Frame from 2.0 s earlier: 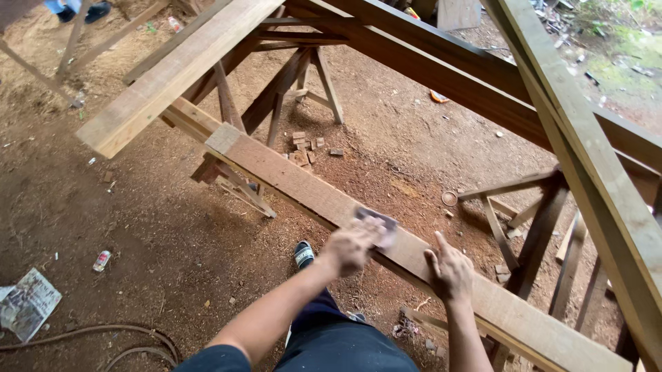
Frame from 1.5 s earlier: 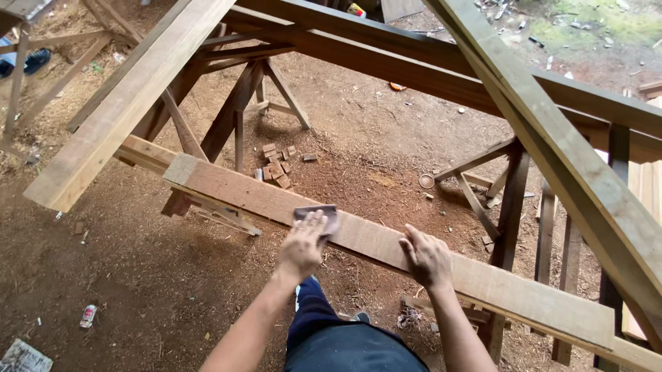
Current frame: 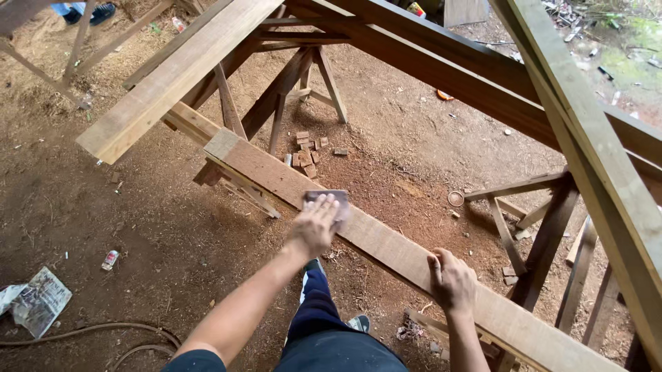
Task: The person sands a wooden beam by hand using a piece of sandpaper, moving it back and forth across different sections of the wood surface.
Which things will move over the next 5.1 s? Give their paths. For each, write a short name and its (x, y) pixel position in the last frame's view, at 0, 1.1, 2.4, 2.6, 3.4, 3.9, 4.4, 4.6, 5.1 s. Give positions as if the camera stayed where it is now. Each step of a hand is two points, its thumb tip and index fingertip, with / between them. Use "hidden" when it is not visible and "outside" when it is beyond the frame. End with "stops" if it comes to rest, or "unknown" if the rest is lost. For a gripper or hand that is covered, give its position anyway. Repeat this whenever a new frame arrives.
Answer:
dark folded sandpaper: (327, 208) (356, 209) (392, 237) (386, 231) (320, 183) (334, 198) (369, 209) (357, 208) (422, 248)
left hand: (335, 214)/(336, 200) (370, 225)/(377, 211) (387, 255)/(402, 234) (376, 247)/(389, 237) (334, 188)/(332, 179) (344, 210)/(348, 193) (331, 203)/(324, 160) (317, 222)/(327, 165) (311, 217)/(326, 169)
right hand: (433, 256)/(438, 255) (437, 243)/(442, 239) (442, 235)/(442, 231) (439, 239)/(443, 233) (441, 241)/(462, 218) (422, 243)/(442, 222) (335, 209)/(362, 182) (337, 203)/(362, 181) (393, 221)/(430, 217)

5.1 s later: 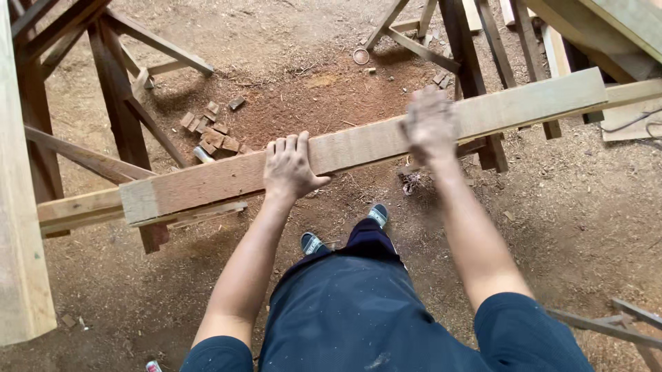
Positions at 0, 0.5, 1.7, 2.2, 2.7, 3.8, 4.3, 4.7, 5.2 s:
dark folded sandpaper: (428, 119) (413, 117) (355, 143) (359, 136) (368, 135) (377, 135) (403, 137) (414, 142) (453, 121)
left hand: (330, 182)/(299, 133) (330, 184)/(299, 137) (349, 141)/(331, 115) (345, 133)/(343, 118) (363, 117)/(361, 109) (361, 138)/(360, 130) (380, 137)/(377, 122) (401, 139)/(401, 123) (337, 141)/(311, 110)
right hand: (389, 121)/(410, 90) (396, 128)/(423, 91) (369, 159)/(393, 123) (377, 139)/(373, 128) (384, 125)/(385, 119) (390, 164)/(392, 153) (406, 145)/(404, 137) (398, 172)/(412, 121) (437, 127)/(430, 113)

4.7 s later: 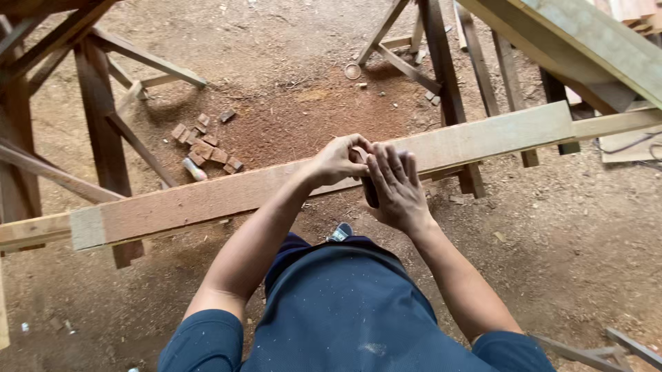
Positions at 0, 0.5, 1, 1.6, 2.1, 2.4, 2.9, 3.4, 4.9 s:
dark folded sandpaper: (381, 174) (421, 153) (341, 168) (421, 145) (395, 151) (348, 170) (355, 165) (360, 167) (323, 180)
left hand: (369, 169)/(370, 152) (304, 170)/(279, 137) (307, 209)/(287, 152) (310, 205)/(284, 165) (311, 204)/(285, 166) (309, 204)/(287, 163) (310, 209)/(283, 168) (310, 208)/(284, 167) (315, 202)/(290, 169)
right hand: (363, 203)/(375, 154) (406, 158)/(398, 144) (331, 185)/(323, 159) (400, 145)/(406, 137) (376, 161)/(383, 140) (344, 197)/(340, 164) (341, 170)/(343, 157) (357, 173)/(361, 168) (318, 195)/(313, 165)

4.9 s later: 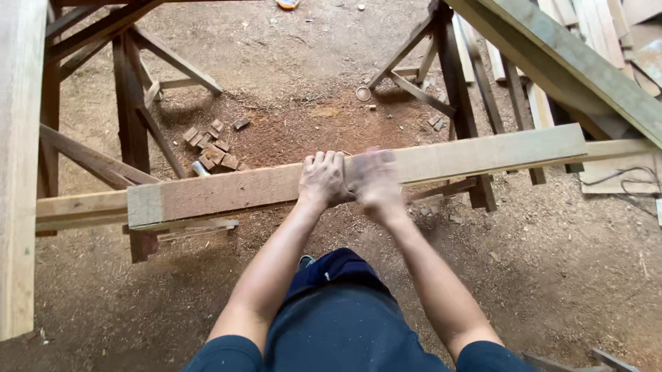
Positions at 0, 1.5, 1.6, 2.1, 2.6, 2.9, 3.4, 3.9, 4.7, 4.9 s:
dark folded sandpaper: (371, 168) (378, 166) (331, 182) (367, 175) (397, 174) (474, 151) (490, 147) (500, 153) (441, 181) (523, 147)
long reddish wooden beam with pale ends: (364, 170) (364, 170) (368, 169) (370, 171) (377, 167) (386, 166) (380, 166) (379, 169) (371, 166) (378, 163)
left hand: (358, 190)/(336, 159) (330, 202)/(311, 159) (326, 185)/(316, 154) (349, 210)/(333, 151) (368, 213)/(360, 168) (399, 203)/(382, 157) (406, 201)/(397, 167) (423, 199)/(403, 161) (422, 192)/(416, 162) (424, 197)/(418, 161)
right hand: (365, 182)/(364, 153) (365, 178)/(371, 148) (326, 207)/(324, 179) (357, 193)/(353, 169) (390, 189)/(385, 161) (451, 162)/(464, 136) (470, 156)/(483, 132) (481, 162)/(488, 139) (447, 195)/(439, 170) (489, 160)/(493, 139)

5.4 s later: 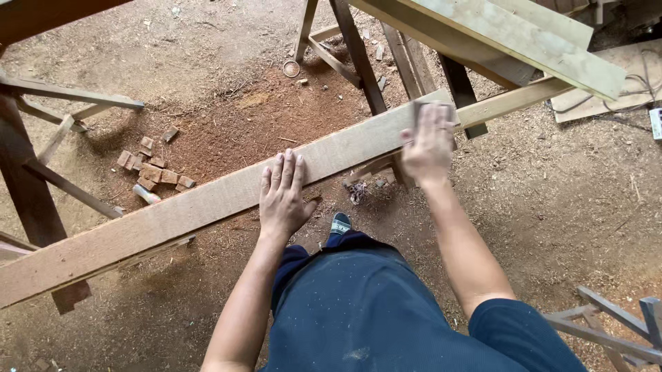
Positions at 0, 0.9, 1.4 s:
dark folded sandpaper: (433, 123) (367, 132) (277, 163)
long reddish wooden beam with pale ends: (228, 195) (223, 189) (212, 189)
left hand: (320, 201)/(297, 156) (258, 215)/(223, 175) (250, 218)/(218, 176)
right hand: (402, 138)/(403, 108) (352, 149)/(358, 116) (275, 181)/(263, 151)

